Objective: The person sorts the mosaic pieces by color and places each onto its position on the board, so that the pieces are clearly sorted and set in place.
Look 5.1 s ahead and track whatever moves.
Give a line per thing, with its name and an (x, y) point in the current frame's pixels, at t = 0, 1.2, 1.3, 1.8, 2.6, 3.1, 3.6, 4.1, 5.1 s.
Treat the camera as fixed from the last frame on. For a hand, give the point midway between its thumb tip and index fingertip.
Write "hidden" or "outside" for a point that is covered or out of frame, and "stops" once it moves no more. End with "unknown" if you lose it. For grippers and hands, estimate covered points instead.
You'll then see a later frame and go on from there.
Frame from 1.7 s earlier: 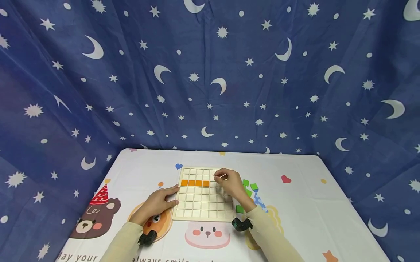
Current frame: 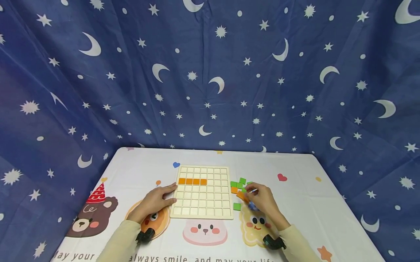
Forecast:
orange square mosaic tile: (246, 199) (247, 198) (248, 197) (247, 192) (241, 185) (232, 182) (223, 179) (216, 178) (210, 181)
right hand: (244, 192) (246, 199) (246, 199) (247, 192) (239, 184) (231, 182) (222, 179) (214, 176) (210, 180)

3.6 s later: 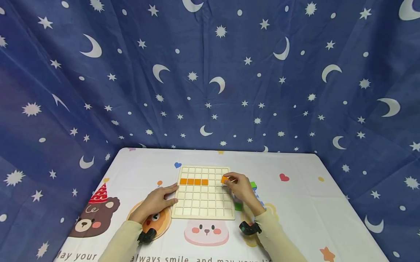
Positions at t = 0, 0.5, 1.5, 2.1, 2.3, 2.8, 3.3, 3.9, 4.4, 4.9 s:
orange square mosaic tile: (224, 180) (217, 178) (212, 181) stops
right hand: (223, 179) (215, 177) (211, 180) (211, 181) (211, 181) (213, 179) (216, 179) (229, 182) (238, 186) (242, 192)

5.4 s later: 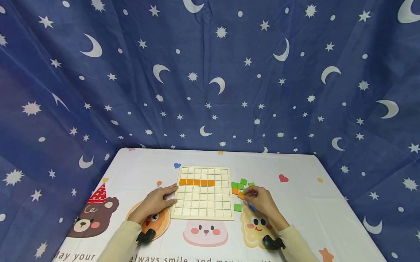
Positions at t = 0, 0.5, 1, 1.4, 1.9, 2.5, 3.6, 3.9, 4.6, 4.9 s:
orange square mosaic tile: (241, 196) (241, 196) (241, 196) (241, 195) (240, 194) (237, 188) (221, 181) stops
right hand: (244, 196) (243, 195) (242, 196) (241, 196) (241, 193) (237, 187) (221, 179) stops

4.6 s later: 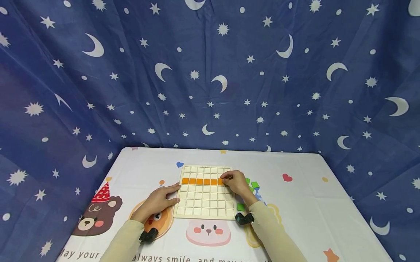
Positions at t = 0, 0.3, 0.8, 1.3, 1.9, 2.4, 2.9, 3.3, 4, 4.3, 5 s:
right hand: (221, 179) (221, 180) (221, 180) (221, 177) (226, 176) (233, 179) (238, 184) (239, 188) stops

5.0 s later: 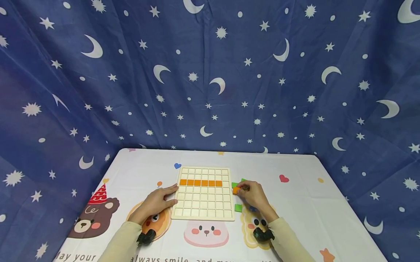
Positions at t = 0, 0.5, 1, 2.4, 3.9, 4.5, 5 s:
orange square mosaic tile: (236, 190) (234, 185) (229, 183) (225, 184) stops
right hand: (237, 189) (234, 183) (230, 181) (226, 182) (250, 184) (254, 184) (253, 185)

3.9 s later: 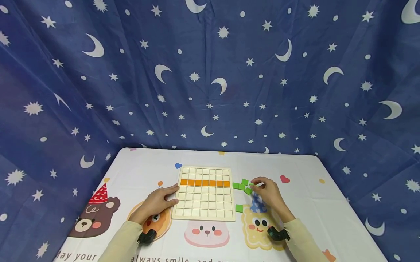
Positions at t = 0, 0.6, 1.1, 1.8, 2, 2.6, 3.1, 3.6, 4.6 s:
green square mosaic tile: (253, 186) (253, 186) (253, 186) (253, 185) (250, 184) (238, 183) (226, 183) (215, 183) (196, 188)
right hand: (251, 184) (255, 185) (254, 185) (255, 185) (252, 183) (239, 182) (227, 182) (216, 183) (197, 186)

